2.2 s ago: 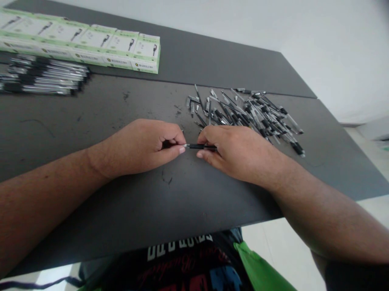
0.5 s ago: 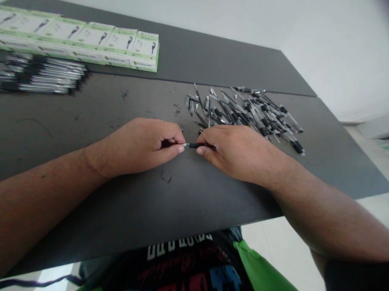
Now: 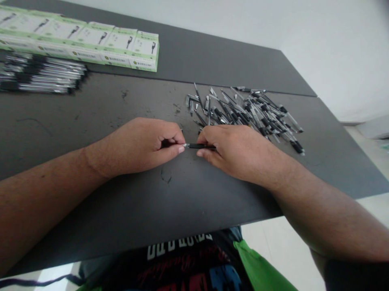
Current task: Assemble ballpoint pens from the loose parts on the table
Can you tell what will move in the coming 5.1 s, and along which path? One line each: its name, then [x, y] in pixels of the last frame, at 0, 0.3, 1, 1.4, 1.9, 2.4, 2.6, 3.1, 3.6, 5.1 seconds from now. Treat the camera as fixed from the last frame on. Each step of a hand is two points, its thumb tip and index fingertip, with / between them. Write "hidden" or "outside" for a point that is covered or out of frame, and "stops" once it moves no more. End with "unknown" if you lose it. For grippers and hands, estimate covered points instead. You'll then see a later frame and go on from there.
left hand: [179, 148]/[178, 149] [179, 148]/[179, 148] [179, 148]/[179, 149] [179, 148]/[179, 149] [179, 148]/[178, 149] [179, 148]/[179, 149] [179, 148]/[179, 149] [179, 148]/[179, 149] [179, 148]/[177, 150] [171, 129]/[181, 127]

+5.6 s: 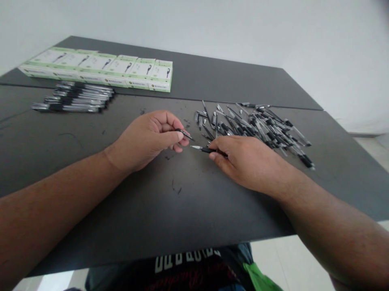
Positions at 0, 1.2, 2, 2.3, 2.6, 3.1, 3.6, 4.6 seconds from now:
clear ballpoint pen with black grip: [211, 151] [211, 151] [210, 152] [208, 154] [207, 146] [206, 145] [204, 143] [163, 122]
clear pen cap with black clip: [184, 134] [194, 148] [195, 151] [190, 152] [186, 144] [184, 144] [181, 140] [150, 117]
left hand: [188, 139]/[182, 133] [194, 153]/[189, 148] [194, 154]/[189, 152] [191, 156]/[194, 153] [189, 147]/[188, 145] [188, 147]/[189, 144] [187, 145]/[188, 140] [156, 122]/[160, 122]
right hand: [210, 155]/[207, 154] [212, 154]/[209, 154] [210, 154]/[206, 155] [208, 155]/[202, 156] [214, 151]/[209, 147] [214, 148]/[210, 148] [215, 145]/[211, 147] [215, 142]/[210, 129]

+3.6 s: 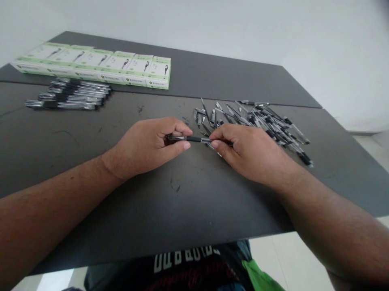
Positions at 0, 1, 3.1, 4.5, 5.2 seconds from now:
clear ballpoint pen with black grip: [202, 140] [159, 118] hidden [49, 108] [49, 108]
clear pen cap with black clip: [179, 138] [147, 115] hidden hidden hidden
left hand: [185, 142]/[187, 138] [154, 119]/[158, 120] [93, 114]/[65, 111] [157, 135]/[154, 134] [157, 136]/[154, 136]
right hand: [213, 142]/[209, 144] [214, 140]/[209, 126] [209, 156]/[199, 144] [227, 130]/[224, 125] [229, 131]/[225, 125]

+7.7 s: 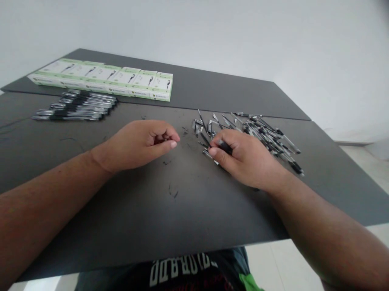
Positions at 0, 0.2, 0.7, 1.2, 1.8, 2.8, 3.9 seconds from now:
clear pen barrel with black grip: [227, 149] [220, 158] [215, 165] [224, 149] [218, 144] [218, 146] [219, 149]
thin black ink refill: [212, 148] [203, 155] [201, 163] [177, 132] [174, 124] [174, 127] [190, 139]
left hand: [174, 145]/[174, 144] [184, 155]/[187, 149] [184, 157]/[183, 160] [158, 119]/[153, 123] [154, 113]/[148, 117] [158, 116]/[150, 118] [170, 133]/[167, 137]
right hand: [211, 149]/[212, 152] [207, 159]/[204, 162] [204, 165]/[200, 167] [220, 157]/[213, 156] [215, 147]/[204, 141] [213, 148]/[203, 143] [212, 150]/[202, 143]

